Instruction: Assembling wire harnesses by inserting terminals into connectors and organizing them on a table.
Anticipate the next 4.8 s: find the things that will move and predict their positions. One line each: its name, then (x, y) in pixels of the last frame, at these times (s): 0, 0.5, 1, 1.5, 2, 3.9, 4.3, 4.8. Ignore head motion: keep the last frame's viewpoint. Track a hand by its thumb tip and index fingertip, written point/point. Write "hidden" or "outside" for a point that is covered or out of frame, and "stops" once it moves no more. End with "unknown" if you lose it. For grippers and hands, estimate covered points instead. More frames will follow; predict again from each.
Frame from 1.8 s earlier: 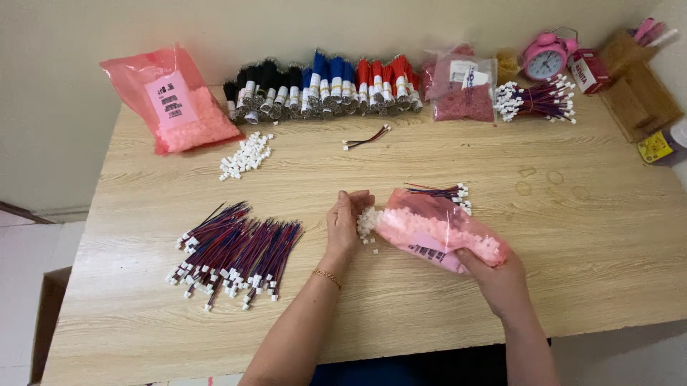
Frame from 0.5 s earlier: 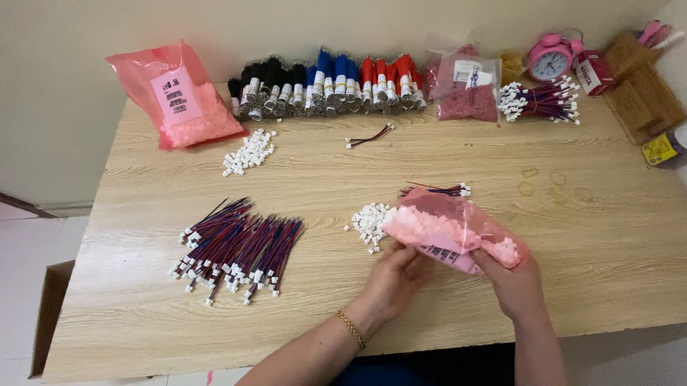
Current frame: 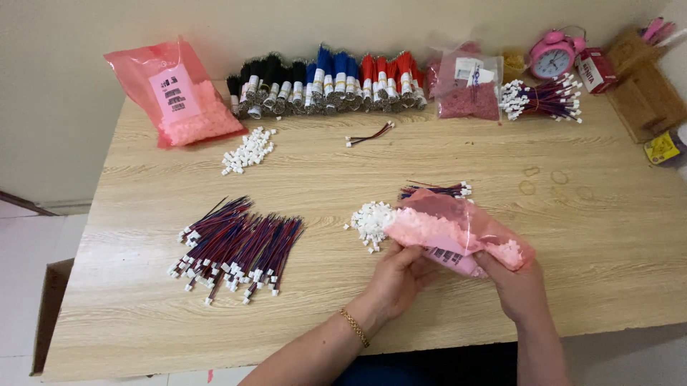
pink plastic bag of connectors: (455, 233) (471, 237) (474, 241) (468, 255) (449, 263) outside stops
left hand: (423, 251)/(416, 241) (432, 250)/(424, 225) (470, 270)/(443, 212) (457, 270)/(436, 217) (439, 264)/(428, 236) (462, 307)/(463, 299) (430, 291)/(442, 284) (415, 269)/(424, 263)
right hand: (473, 255)/(482, 238) (487, 261)/(499, 245) (480, 271)/(470, 241) (485, 280)/(519, 236) (472, 266)/(467, 262) (677, 264)/outside (471, 236)/(474, 224) (447, 224)/(454, 217)

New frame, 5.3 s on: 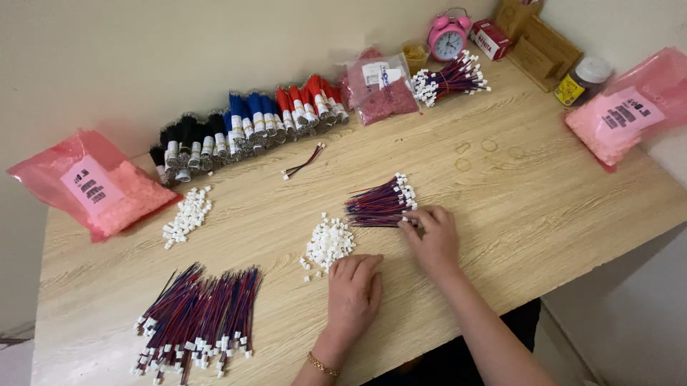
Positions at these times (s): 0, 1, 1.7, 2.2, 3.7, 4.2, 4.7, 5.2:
red and blue wire harness: (378, 224) (418, 268) (396, 264) (393, 265) (384, 285) (386, 286) (388, 285) (383, 281)
left hand: (375, 271)/(381, 259) (376, 274)/(379, 276) (385, 263)/(386, 251) (381, 259)/(384, 260) (368, 279)/(366, 273) (370, 280)/(370, 269) (373, 281)/(374, 270) (364, 268)/(369, 259)
right hand: (400, 225)/(407, 216) (455, 260)/(455, 258) (407, 261)/(402, 262) (401, 263)/(399, 266) (386, 283)/(387, 287) (387, 287)/(389, 290) (384, 286)/(390, 290) (383, 277)/(374, 275)

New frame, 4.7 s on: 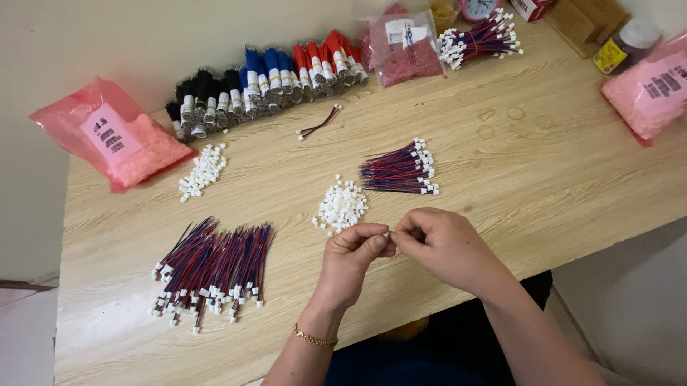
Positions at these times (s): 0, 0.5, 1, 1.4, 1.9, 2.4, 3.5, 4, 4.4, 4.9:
red and blue wire harness: (399, 234) (397, 227) (397, 225) (400, 226) (451, 213) (466, 217) stops
red and blue wire harness: hidden hidden hidden hidden hidden (394, 189) (397, 228) (389, 232) stops
small white connector: (386, 234) (382, 223) (381, 222) (385, 226) (433, 213) hidden hidden hidden (432, 215) (432, 215)
left hand: (383, 239)/(385, 228) (375, 225)/(380, 218) (377, 225)/(381, 218) (381, 228)/(385, 220) (378, 239)/(376, 224) (375, 242)/(375, 230) (382, 234)/(385, 235) stops
right hand: (395, 240)/(400, 244) (394, 229)/(385, 228) (399, 227)/(406, 231) (397, 226)/(406, 233) (441, 215)/(445, 214) (420, 194)/(421, 187) (409, 225)/(412, 212) (395, 232)/(393, 234) (392, 233)/(389, 238) (395, 226)/(392, 238)

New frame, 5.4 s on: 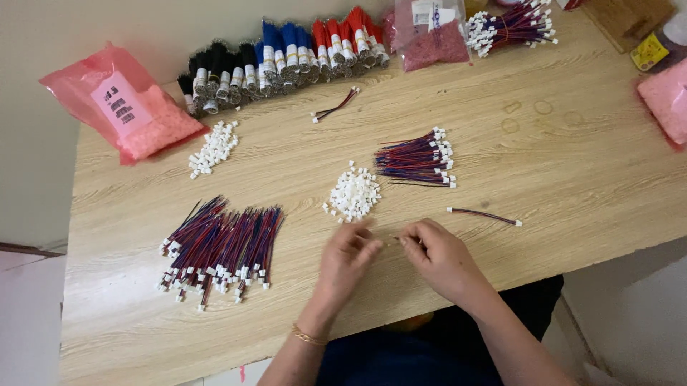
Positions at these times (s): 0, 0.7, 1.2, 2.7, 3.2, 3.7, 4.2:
red and blue wire harness: (401, 238) (408, 232) (408, 235) (406, 235) (406, 229) (408, 229) (418, 237)
small white connector: hidden (359, 218) (392, 229) (395, 231) (394, 227) (397, 228) (411, 236)
left hand: (383, 244)/(376, 224) (359, 223)/(358, 216) (389, 234)/(394, 221) (390, 231)/(396, 224) (388, 228)/(394, 220) (393, 231)/(398, 222) (407, 236)/(410, 230)
right hand: (402, 239)/(402, 236) (410, 234)/(411, 235) (410, 237)/(414, 239) (404, 241)/(402, 236) (409, 236)/(414, 238) (416, 231)/(421, 235) (420, 238)/(427, 243)

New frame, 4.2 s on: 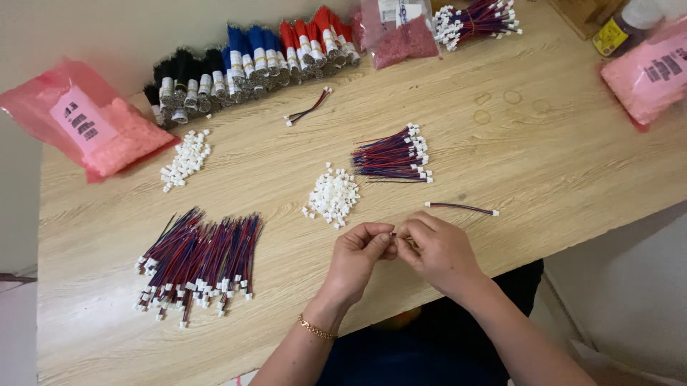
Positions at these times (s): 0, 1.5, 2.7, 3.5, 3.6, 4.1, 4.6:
red and blue wire harness: (397, 235) hidden (464, 204) stops
red and blue wire harness: hidden (400, 191) (384, 225) (381, 223) (381, 223) (375, 232) (383, 229)
left hand: (387, 235)/(390, 228) (400, 205)/(392, 173) (374, 230)/(382, 230) (369, 224)/(372, 224) (367, 224)/(371, 224) (366, 232)/(367, 234) (312, 220)/(312, 215)
right hand: (398, 237)/(406, 241) (412, 197)/(413, 184) (387, 224)/(387, 223) (388, 222)/(385, 224) (388, 224)/(385, 223) (380, 229)/(377, 228) (383, 229)/(383, 232)

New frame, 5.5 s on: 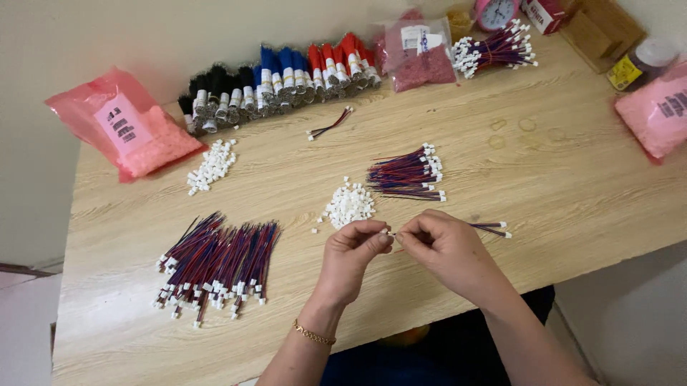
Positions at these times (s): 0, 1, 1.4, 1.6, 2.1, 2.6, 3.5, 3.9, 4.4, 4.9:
red and blue wire harness: (400, 235) (407, 240) (406, 241) (405, 241) (400, 231) (401, 230) (448, 230) (467, 223) (462, 223) (455, 222)
red and blue wire harness: hidden hidden hidden hidden hidden hidden (411, 194) (423, 192) (427, 197) (441, 189)
small white connector: (385, 231) (392, 237) (392, 240) (395, 242) (388, 229) (390, 230) (421, 230) (439, 220) stops
left hand: (387, 238)/(383, 226) (387, 243)/(390, 231) (390, 245)/(392, 234) (393, 245)/(394, 236) (385, 231)/(388, 223) (387, 234)/(390, 226) (402, 221)/(402, 212) (424, 195)/(422, 191) (418, 198)/(419, 195) (428, 192)/(428, 165)
right hand: (402, 238)/(402, 238) (410, 237)/(410, 246) (407, 242)/(412, 247) (407, 241)/(411, 245) (402, 234)/(398, 235) (404, 232)/(410, 240) (433, 236)/(434, 232) (455, 227)/(454, 222) (436, 203)/(441, 196) (451, 189)/(452, 180)

